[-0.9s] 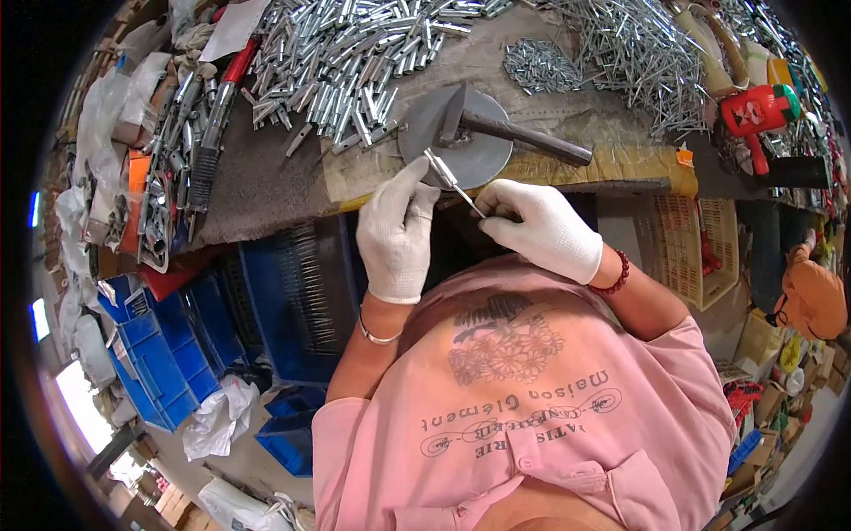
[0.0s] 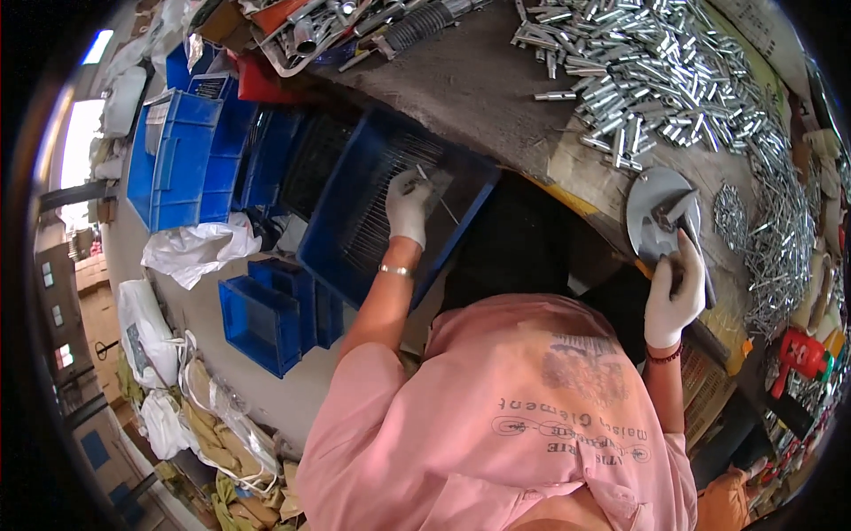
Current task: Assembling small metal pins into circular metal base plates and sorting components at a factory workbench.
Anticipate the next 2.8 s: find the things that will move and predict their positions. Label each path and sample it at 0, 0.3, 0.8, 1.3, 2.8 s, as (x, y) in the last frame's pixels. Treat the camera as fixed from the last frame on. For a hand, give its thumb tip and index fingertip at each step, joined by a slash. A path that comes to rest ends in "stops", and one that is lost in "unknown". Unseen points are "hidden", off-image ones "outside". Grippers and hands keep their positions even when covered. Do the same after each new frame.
metal sleeve and pin assembly: (436, 194) (392, 165) hidden hidden hidden
left hand: (431, 182)/(419, 169) (400, 165)/(388, 158) (371, 155)/(357, 154) (574, 140)/(568, 103) (629, 218)/(637, 209)
right hand: (666, 263)/(678, 234) (668, 266)/(681, 233) (660, 271)/(674, 239) (642, 260)/(655, 239) (659, 245)/(661, 239)

